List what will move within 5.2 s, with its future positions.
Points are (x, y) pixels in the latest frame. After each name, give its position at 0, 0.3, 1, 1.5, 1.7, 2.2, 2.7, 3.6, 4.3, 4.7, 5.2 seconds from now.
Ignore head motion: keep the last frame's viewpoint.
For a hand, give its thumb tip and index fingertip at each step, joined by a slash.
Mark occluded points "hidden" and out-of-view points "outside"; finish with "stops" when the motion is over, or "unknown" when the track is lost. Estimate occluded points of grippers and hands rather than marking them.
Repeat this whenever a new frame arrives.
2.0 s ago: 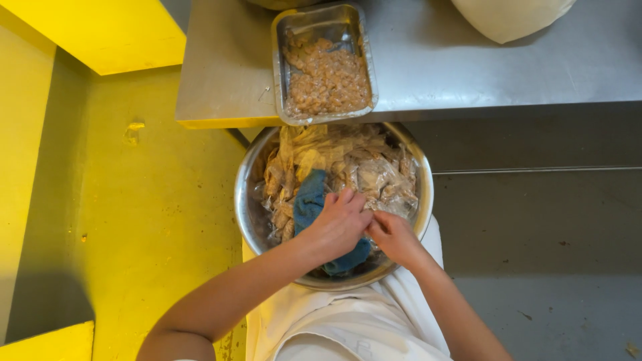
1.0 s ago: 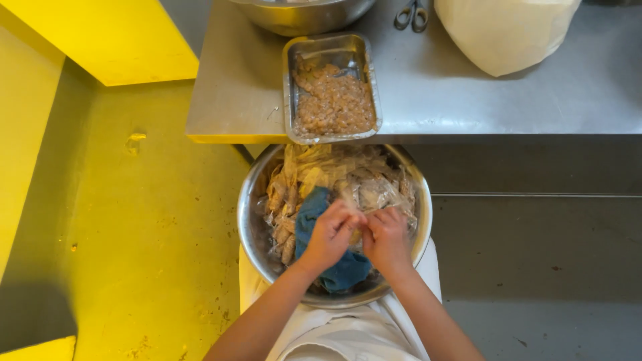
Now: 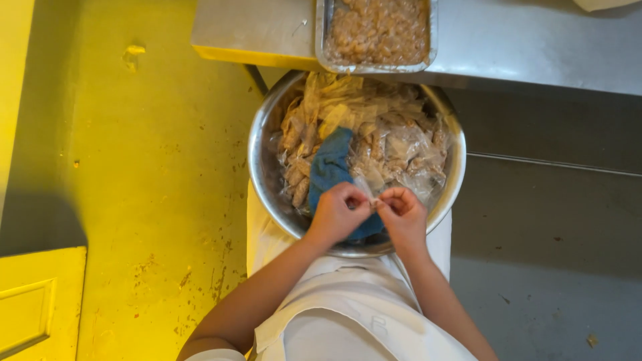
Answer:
blue cloth: (331, 175) (331, 175) (354, 207) (351, 204) (358, 194) stops
small sausage in clear casing: (372, 206) (366, 206) (380, 205) (380, 189) (380, 180) hidden hidden hidden hidden hidden hidden
small sausage in clear casing: hidden hidden hidden hidden hidden (418, 158) (400, 196) (425, 181) (399, 169) (383, 165) (376, 200)
left hand: (368, 206)/(364, 202) (365, 204)/(363, 202) (369, 184)/(365, 164) (349, 159)/(337, 131) (370, 196)/(384, 174) (406, 166)/(417, 135) (397, 119)/(402, 128) (400, 162)/(399, 149) (345, 150)/(348, 115) (389, 192)/(389, 206) (377, 193)/(381, 185)
right hand: (378, 201)/(383, 194) (369, 207)/(370, 201) (383, 188)/(374, 191) (386, 176)/(376, 177) (414, 156)/(411, 140) (427, 148)/(423, 150) (411, 170)/(404, 172) (426, 178)/(419, 183) (411, 177)/(399, 177) (406, 153)/(402, 159) (385, 196)/(381, 195)

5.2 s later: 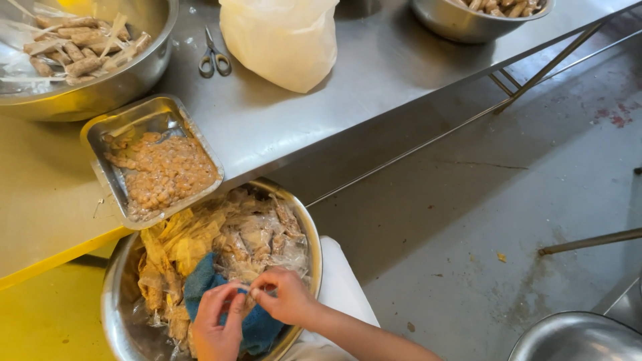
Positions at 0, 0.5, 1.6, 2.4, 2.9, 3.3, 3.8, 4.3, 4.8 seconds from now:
blue cloth: (226, 299) (226, 299) (226, 299) (246, 302) (251, 304) (239, 307) (211, 295) stops
small sausage in clear casing: (248, 299) (249, 298) (260, 316) (251, 307) (256, 311) (253, 305) hidden hidden hidden
small sausage in clear casing: hidden hidden hidden hidden hidden hidden hidden (302, 249) (267, 261)
left hand: (243, 294)/(244, 284) (248, 300)/(251, 298) (235, 303)/(238, 305) (235, 304)/(240, 304) (240, 301)/(247, 308) (225, 293)/(216, 284) (135, 186)/(97, 143) (291, 245)/(292, 241) (264, 254)/(276, 248)
right hand: (253, 290)/(250, 291) (254, 288)/(247, 289) (249, 310)/(241, 319) (252, 305)/(252, 312) (255, 310)/(263, 319) (256, 299)/(254, 312) (296, 245)/(299, 227) (307, 210)/(296, 219) (272, 256)/(259, 254)

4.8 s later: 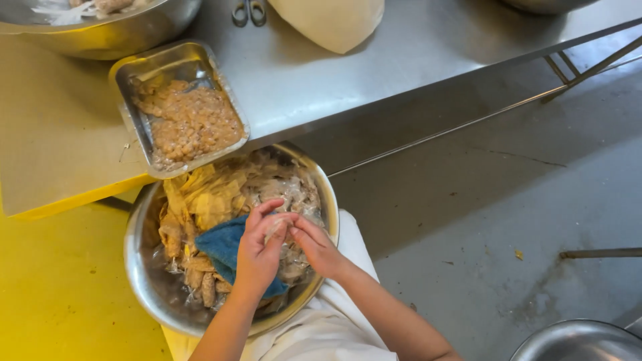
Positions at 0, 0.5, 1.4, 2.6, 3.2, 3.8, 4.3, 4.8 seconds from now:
small sausage in clear casing: (285, 231) (270, 252) (280, 259) (266, 235) (251, 253) (271, 233) (276, 228) (275, 240)
left hand: (282, 223)/(295, 219) (261, 228)/(275, 240) (283, 268)/(289, 243) (238, 241)/(210, 210) (243, 232)/(250, 238) (119, 178)/(125, 173) (248, 227)/(245, 236) (89, 152)/(95, 145)
right hand: (290, 226)/(277, 222) (274, 246)/(262, 250) (280, 255)/(275, 263) (266, 234)/(265, 235) (253, 252)/(252, 251) (289, 220)/(286, 221) (284, 214)/(283, 218) (287, 229)/(289, 238)

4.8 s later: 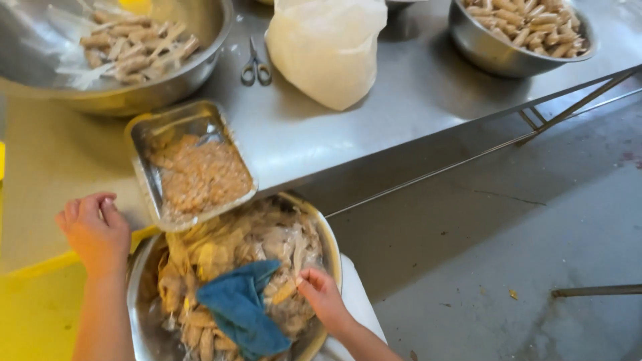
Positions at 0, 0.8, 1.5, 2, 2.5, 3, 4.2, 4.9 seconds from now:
blue cloth: (241, 304) (241, 304) (241, 304) (241, 304) (241, 304) (241, 304) (244, 323) (208, 347)
small sausage in clear casing: (286, 291) (276, 316) (288, 338) (285, 355) (280, 348) outside (254, 338) hidden
left hand: (104, 205)/(109, 197) (247, 313)/(250, 302) (285, 338)/(285, 331) (275, 345)/(276, 350) (273, 343)/(276, 342) (273, 340)/(278, 343) (227, 328)/(229, 327) (264, 261)/(258, 225)
right hand: (297, 279)/(300, 287) (285, 308)/(285, 311) (287, 328)/(286, 330) (280, 344)/(286, 338) (281, 342)/(278, 342) (278, 348)/(277, 360) (261, 346)/(254, 349) (311, 286)/(310, 284)

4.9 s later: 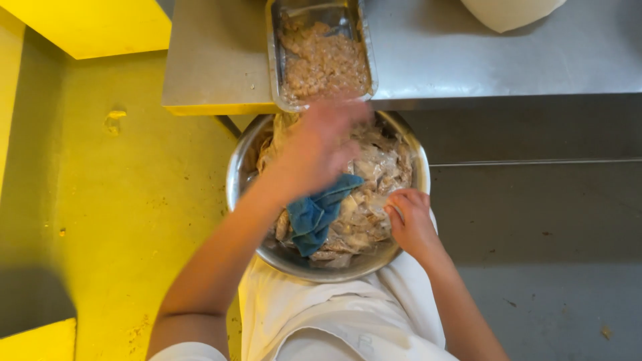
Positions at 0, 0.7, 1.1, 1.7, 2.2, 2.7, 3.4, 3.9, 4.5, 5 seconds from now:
small sausage in clear casing: (386, 209) (355, 226) (363, 213) (428, 206) (372, 199) (339, 210) (348, 222) (360, 216) (361, 221) (358, 228)
left hand: (362, 154)/(370, 115) (342, 154)/(350, 168) (360, 212)/(372, 196) (335, 133)/(331, 126) (328, 186)/(319, 149) (332, 180)/(335, 196) (341, 224)/(340, 220) (356, 213)/(354, 213) (349, 198)/(346, 177) (354, 218)/(355, 210)
right hand: (387, 209)/(388, 207) (362, 205)/(355, 211) (362, 211)/(356, 215) (425, 202)/(417, 213) (368, 197)/(368, 197) (353, 192)/(352, 194) (352, 221)/(354, 212) (361, 221)/(355, 213) (365, 205)/(359, 205) (358, 219)/(356, 227)

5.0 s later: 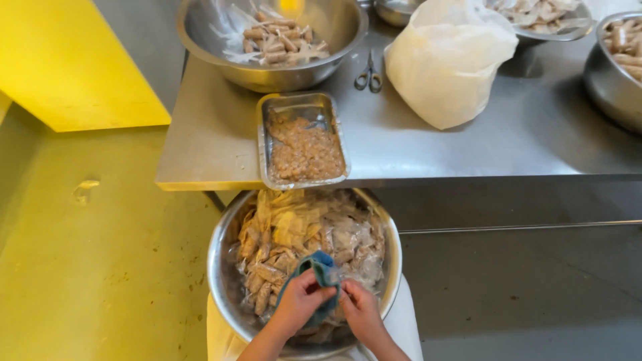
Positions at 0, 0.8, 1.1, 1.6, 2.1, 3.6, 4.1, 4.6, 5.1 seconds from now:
blue cloth: (314, 284) (296, 289) stops
small sausage in clear casing: (339, 299) (355, 282) hidden hidden hidden hidden hidden hidden hidden
small sausage in clear casing: hidden hidden hidden hidden (341, 286) (345, 302) (352, 300) (367, 274) (369, 266)
left hand: (336, 289)/(336, 281) (332, 301)/(359, 266) (310, 163)/(314, 118) (326, 242)/(318, 222) (337, 300)/(340, 278) (320, 238)/(334, 244) (340, 288)/(353, 268) (348, 270)/(346, 258) (275, 222)/(276, 195)
right hand: (339, 290)/(337, 298) (364, 281)/(358, 270) (359, 293)/(353, 283) (340, 299)/(333, 293) (362, 265)/(343, 262) (349, 279)/(342, 285) (344, 280)/(338, 284) (365, 272)/(358, 276) (365, 266)/(362, 268)

